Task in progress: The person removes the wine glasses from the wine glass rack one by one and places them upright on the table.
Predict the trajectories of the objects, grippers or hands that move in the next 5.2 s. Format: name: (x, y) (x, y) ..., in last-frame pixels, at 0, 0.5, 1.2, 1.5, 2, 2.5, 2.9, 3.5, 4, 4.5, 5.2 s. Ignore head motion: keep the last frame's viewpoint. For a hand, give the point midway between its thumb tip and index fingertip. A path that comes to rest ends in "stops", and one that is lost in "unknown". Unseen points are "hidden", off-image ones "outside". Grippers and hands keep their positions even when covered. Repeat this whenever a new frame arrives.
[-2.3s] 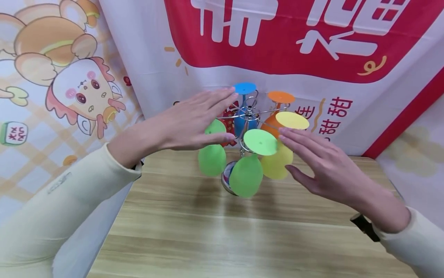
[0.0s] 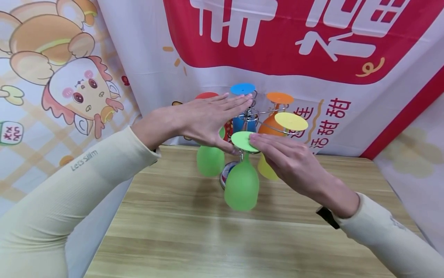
green plastic wine glass: (243, 176) (242, 172) (250, 173) (255, 177) (267, 191) (274, 204) (271, 217) (261, 231) (246, 217) (237, 217) (222, 217)
right hand: (252, 151) (251, 145) (262, 145) (270, 148) (282, 157) (299, 170) (295, 181) (276, 200) (258, 213) (242, 227) (237, 223)

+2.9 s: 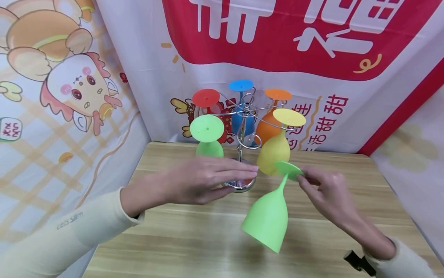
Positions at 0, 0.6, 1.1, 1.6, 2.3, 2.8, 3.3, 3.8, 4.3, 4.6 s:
green plastic wine glass: (269, 212) (260, 226) (245, 213) (236, 213) (221, 213) (192, 208) (166, 191) (158, 169) (155, 152) (155, 148)
left hand: (241, 184) (242, 201) (242, 212) (236, 211) (221, 211) (194, 204) (170, 191) (165, 174) (163, 162) (162, 158)
right hand: (293, 177) (274, 196) (256, 209) (241, 223) (236, 219) (247, 203) (255, 184) (252, 146) (235, 135) (233, 133)

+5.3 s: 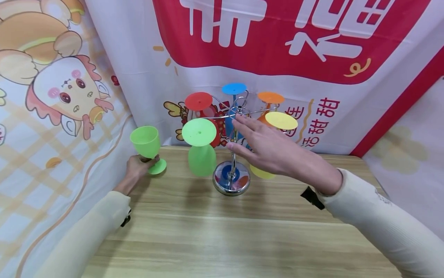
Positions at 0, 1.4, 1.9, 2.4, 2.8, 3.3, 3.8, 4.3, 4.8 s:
left hand: (153, 159) (152, 161) (139, 157) (134, 152) (151, 141) (186, 143) (198, 146) (197, 143) (196, 140)

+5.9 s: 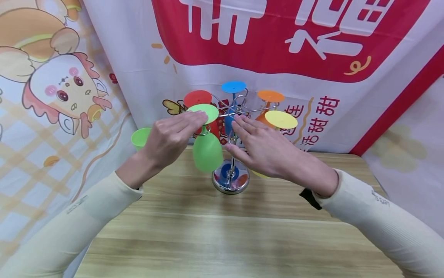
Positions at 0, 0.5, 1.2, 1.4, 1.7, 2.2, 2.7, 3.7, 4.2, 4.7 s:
green plastic wine glass: (207, 144) (216, 142) (215, 160) (212, 172) (213, 193) (226, 213) (242, 222) (273, 219) (271, 208) (283, 199)
left hand: (201, 125) (211, 124) (202, 142) (195, 153) (192, 166) (201, 175) (214, 183) (239, 199) (244, 207) (240, 201)

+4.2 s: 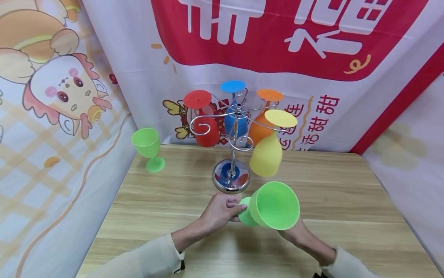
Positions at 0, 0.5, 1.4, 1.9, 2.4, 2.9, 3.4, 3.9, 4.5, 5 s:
green plastic wine glass: (271, 207) (282, 199) (305, 181) (310, 161) (305, 152) (296, 151) stops
left hand: (245, 207) (241, 200) (226, 182) (217, 134) (233, 129) (240, 129) stops

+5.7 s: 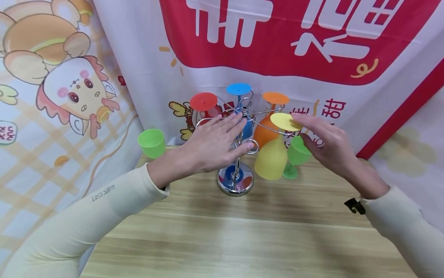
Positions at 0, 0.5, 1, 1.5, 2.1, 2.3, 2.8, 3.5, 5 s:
yellow plastic wine glass: (273, 153) (273, 153) (278, 157) (278, 160) (272, 155) (270, 153) (276, 152) (288, 167) (267, 222)
right hand: (292, 128) (286, 131) (288, 131) (286, 134) (280, 127) (278, 125) (286, 122) (303, 134) (273, 195)

